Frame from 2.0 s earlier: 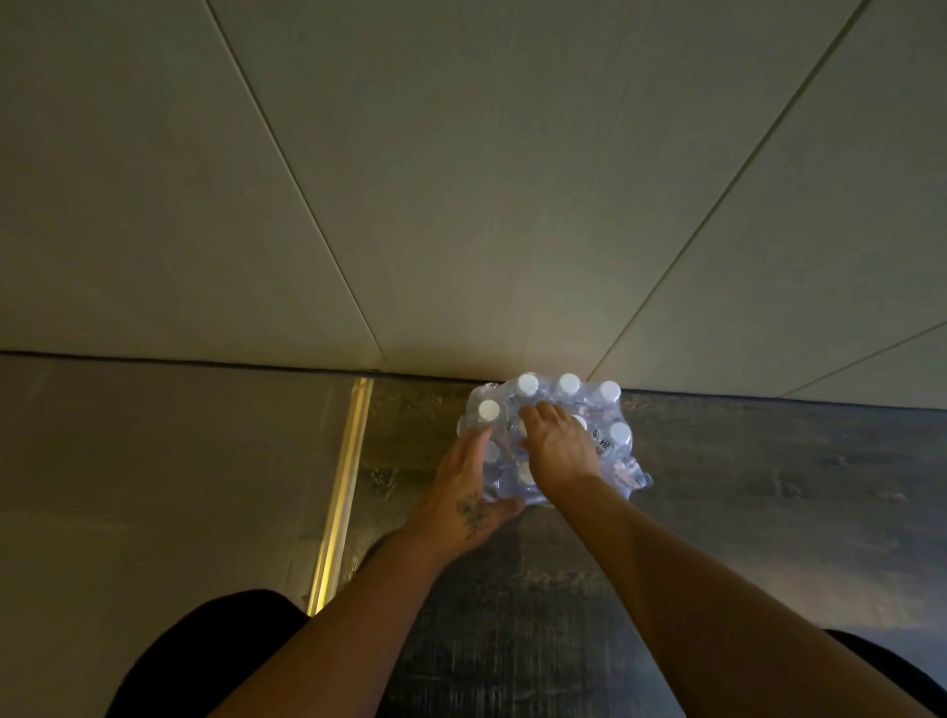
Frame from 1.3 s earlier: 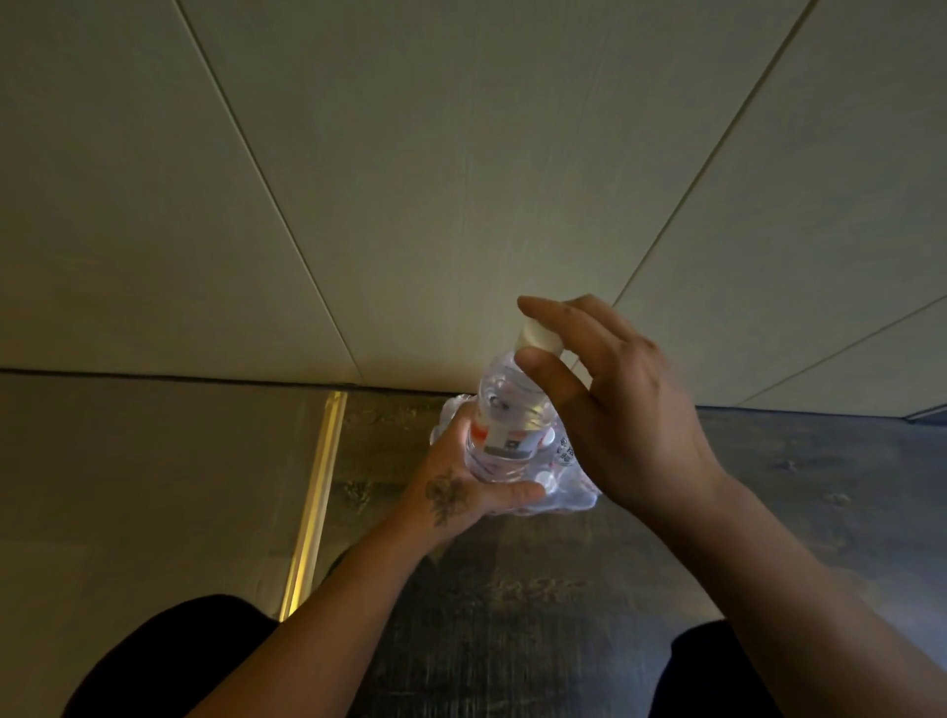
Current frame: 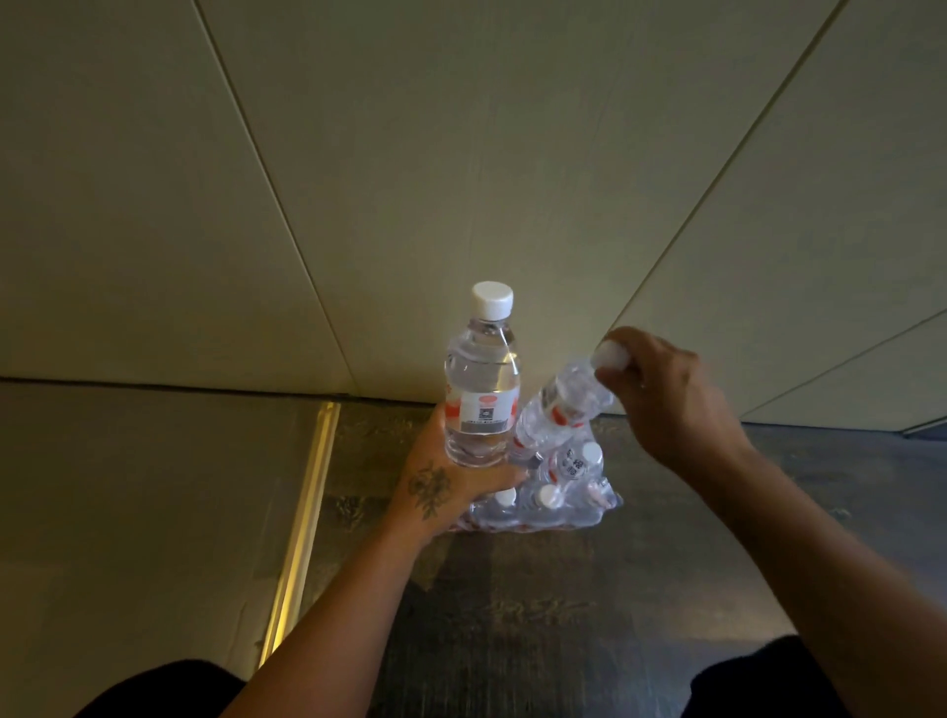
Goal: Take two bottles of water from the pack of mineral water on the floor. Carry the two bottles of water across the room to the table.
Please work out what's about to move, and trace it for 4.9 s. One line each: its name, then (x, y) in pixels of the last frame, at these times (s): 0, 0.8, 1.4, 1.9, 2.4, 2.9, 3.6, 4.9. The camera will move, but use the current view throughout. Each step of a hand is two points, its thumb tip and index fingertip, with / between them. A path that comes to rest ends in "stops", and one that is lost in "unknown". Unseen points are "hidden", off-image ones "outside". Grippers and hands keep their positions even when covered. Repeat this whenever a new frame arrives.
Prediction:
clear water bottle with white cap and red-white label: (482, 388) (531, 369) (531, 372) (508, 380) (471, 439) (599, 321) hidden hidden
clear water bottle with white cap and red-white label: (562, 404) (581, 367) (580, 372) (610, 367) (577, 445) (849, 379) hidden hidden
left hand: (522, 473)/(483, 420) (576, 461)/(527, 391) (577, 465)/(528, 400) (569, 474)/(524, 408) (540, 549)/(493, 469) outside/(630, 431) unknown
right hand: (602, 369)/(603, 359) (564, 367)/(576, 340) (531, 400)/(539, 385) (566, 444)/(585, 403) (550, 544)/(561, 483) (852, 587)/(762, 464) unknown

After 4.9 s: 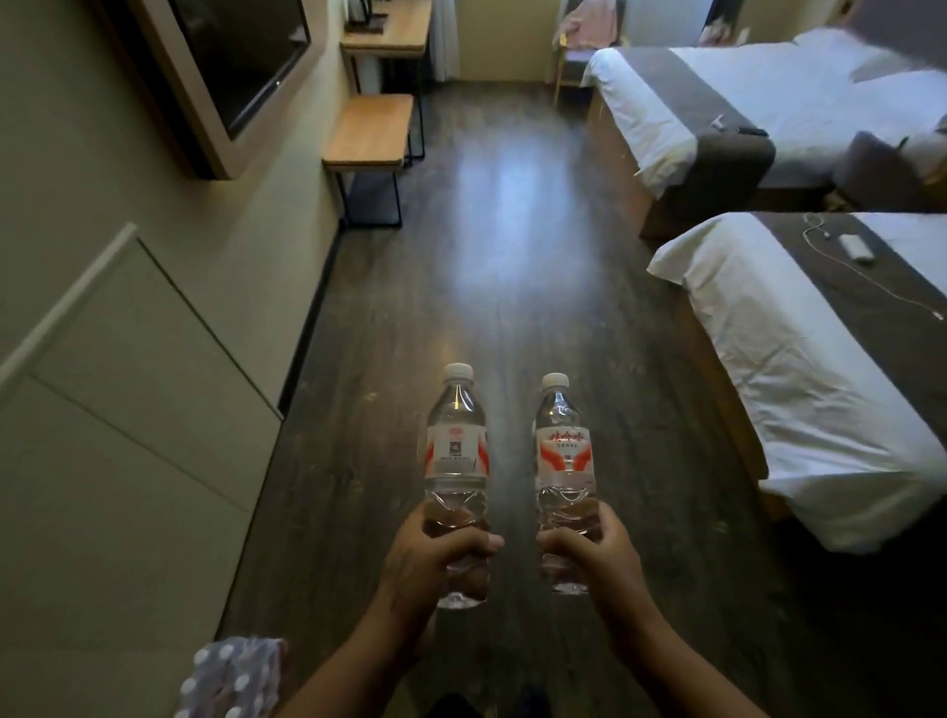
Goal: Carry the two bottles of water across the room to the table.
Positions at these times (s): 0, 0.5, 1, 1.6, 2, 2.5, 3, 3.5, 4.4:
clear water bottle with white cap and red-white label: (456, 481) (495, 370) (470, 216) (467, 123) (463, 78) (452, 43) (457, 19) outside outside
clear water bottle with white cap and red-white label: (565, 480) (582, 372) (537, 226) (517, 134) (504, 84) (486, 45) (487, 26) (482, 7) outside
left hand: (502, 556)/(478, 524) (538, 411)/(511, 408) (489, 232)/(481, 246) (482, 133)/(477, 146) (475, 89)/(474, 95) (460, 47)/(459, 60) (465, 19)/(463, 33) outside/(462, 9) outside
right hand: (537, 547)/(550, 505) (567, 414)/(571, 399) (517, 247)/(530, 250) (504, 143)/(511, 154) (495, 90)/(501, 102) (476, 46)/(483, 62) (479, 25)/(483, 40) (476, 8)/(480, 19) outside

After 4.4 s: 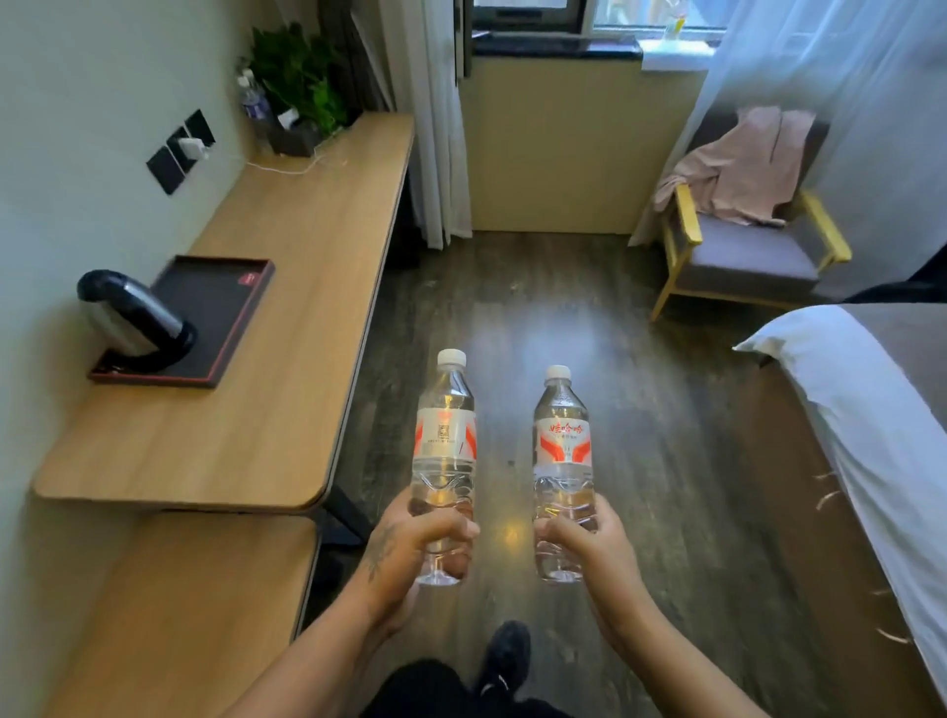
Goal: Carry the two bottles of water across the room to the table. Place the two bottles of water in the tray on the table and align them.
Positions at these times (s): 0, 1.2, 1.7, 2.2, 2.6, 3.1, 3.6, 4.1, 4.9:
clear water bottle with white cap and red-white label: (444, 462) (472, 133) (469, 95) (412, 117) (349, 150) (288, 184) (244, 198) (206, 192) (132, 196)
clear water bottle with white cap and red-white label: (562, 469) (534, 143) (524, 107) (457, 108) (378, 147) (319, 164) (284, 176) (241, 176) (157, 192)
left hand: (477, 546)/(466, 510) (488, 146)/(484, 156) (486, 109)/(483, 113) (442, 124)/(431, 137) (394, 144)/(377, 169) (336, 177)/(322, 199) (288, 188)/(276, 211) (251, 182)/(245, 203) (178, 189)/(149, 196)
right hand: (539, 533)/(548, 501) (521, 153)/(527, 169) (516, 114)/(518, 129) (460, 112)/(458, 132) (402, 154)/(391, 170) (344, 169)/(335, 190) (305, 184)/(301, 202) (268, 179)/(263, 198) (185, 202)/(163, 199)

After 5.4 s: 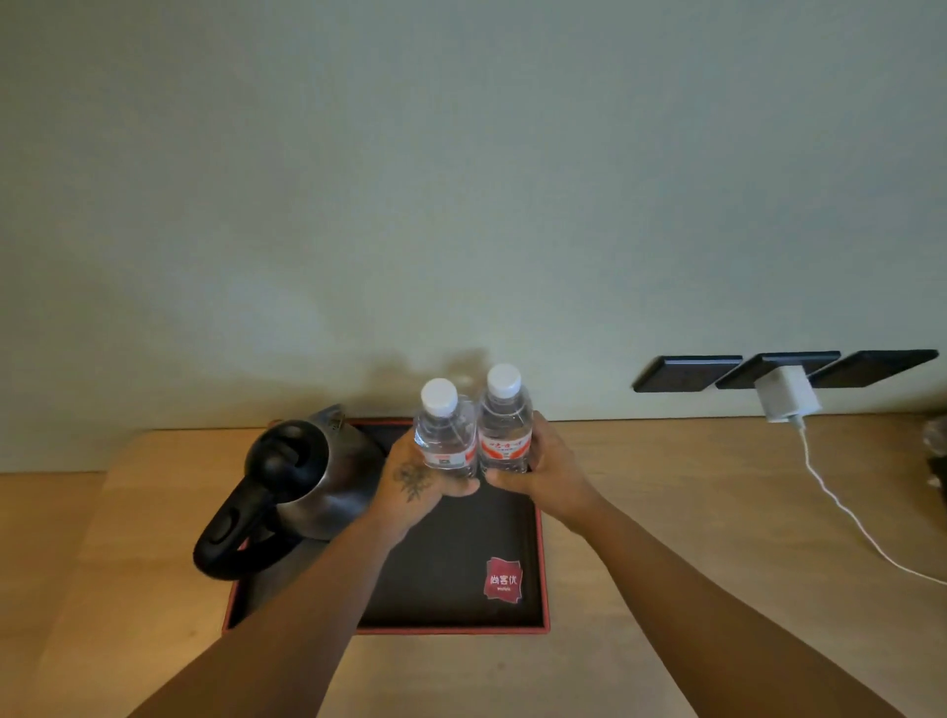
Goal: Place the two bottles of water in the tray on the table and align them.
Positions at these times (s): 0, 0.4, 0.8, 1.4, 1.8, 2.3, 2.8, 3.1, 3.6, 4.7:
clear water bottle with white cap and red-white label: (445, 437) (460, 438) (466, 433) (466, 431) (462, 438) (459, 455) (461, 451) (464, 447) (465, 442) (469, 426)
clear water bottle with white cap and red-white label: (505, 425) (518, 429) (524, 431) (523, 429) (513, 439) (516, 448) (515, 447) (517, 442) (517, 440) (524, 423)
left hand: (469, 489)/(458, 424) (474, 483)/(459, 429) (489, 479)/(458, 414) (487, 477)/(448, 419) (462, 420)/(480, 378) (476, 421)/(472, 392) (467, 450)/(470, 394) (459, 442)/(469, 399) (461, 442)/(462, 398) (481, 473)/(460, 450)
right hand: (487, 476)/(502, 416) (495, 468)/(507, 405) (499, 467)/(520, 411) (510, 471)/(537, 404) (528, 423)/(525, 372) (534, 421)/(518, 388) (531, 428)/(518, 394) (525, 434)/(527, 398) (524, 436)/(526, 404) (513, 464)/(533, 439)

